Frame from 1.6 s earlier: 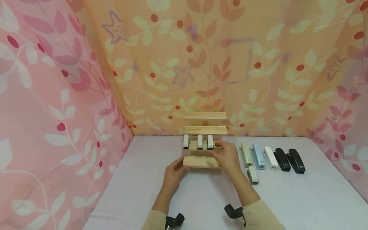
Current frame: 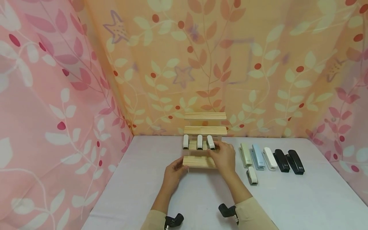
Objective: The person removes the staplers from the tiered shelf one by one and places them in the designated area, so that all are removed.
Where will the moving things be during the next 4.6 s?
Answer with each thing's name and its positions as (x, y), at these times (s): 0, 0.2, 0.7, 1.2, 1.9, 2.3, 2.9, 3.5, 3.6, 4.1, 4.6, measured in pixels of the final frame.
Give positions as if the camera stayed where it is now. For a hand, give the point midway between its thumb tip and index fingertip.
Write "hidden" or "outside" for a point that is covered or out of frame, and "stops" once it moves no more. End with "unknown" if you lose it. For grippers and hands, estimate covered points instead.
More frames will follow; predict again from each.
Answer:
small white stapler: (211, 142) (212, 142) (217, 143) (231, 145) (257, 155) (266, 161) (269, 168) (269, 173) (269, 173) (267, 175) (267, 176)
right hand: (210, 147) (212, 147) (218, 147) (234, 150) (261, 162) (270, 168) (273, 174) (271, 179) (271, 179) (270, 182) (269, 184)

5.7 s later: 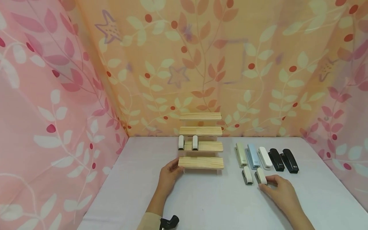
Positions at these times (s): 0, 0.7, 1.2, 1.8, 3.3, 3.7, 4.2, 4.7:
right hand: (264, 183) (262, 163) (238, 151) (212, 150) (194, 148) (193, 147) (196, 147) (200, 146)

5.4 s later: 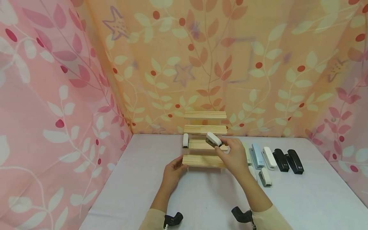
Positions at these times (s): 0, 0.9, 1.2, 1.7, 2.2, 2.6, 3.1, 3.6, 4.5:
small white stapler: (213, 141) (253, 142) (266, 146) (280, 154) (286, 160) (284, 166) (282, 171) (281, 174) (280, 176)
right hand: (217, 144) (258, 147) (270, 151) (285, 159) (291, 167) (289, 172) (287, 177) (285, 180) (282, 183)

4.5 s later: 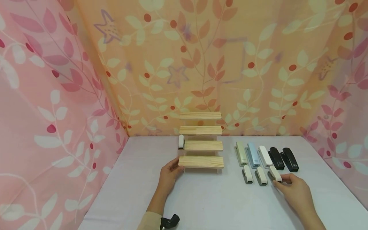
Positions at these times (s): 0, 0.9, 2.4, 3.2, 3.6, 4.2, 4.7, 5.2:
right hand: (278, 181) (276, 183) (239, 157) (201, 149) (190, 148) (181, 147) (177, 146) (178, 145)

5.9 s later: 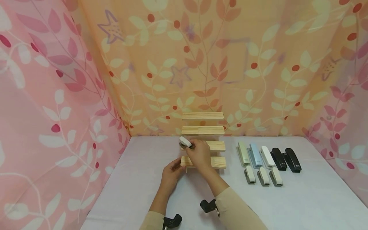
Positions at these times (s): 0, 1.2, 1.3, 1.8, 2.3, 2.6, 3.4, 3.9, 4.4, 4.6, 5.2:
small white stapler: (186, 143) (211, 148) (216, 148) (239, 150) (258, 153) (269, 156) (287, 166) (290, 172) (292, 175) stops
right hand: (187, 146) (215, 151) (220, 152) (244, 154) (264, 158) (275, 163) (293, 173) (296, 177) (297, 180) (297, 181) (294, 184)

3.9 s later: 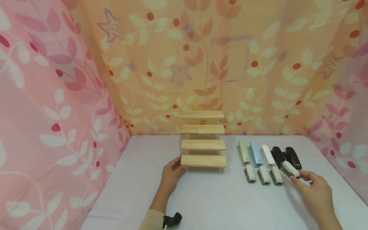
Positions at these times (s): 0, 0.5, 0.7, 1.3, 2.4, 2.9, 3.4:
right hand: (296, 176) (297, 179) (297, 180) (294, 183) (298, 175) (292, 168) (297, 169)

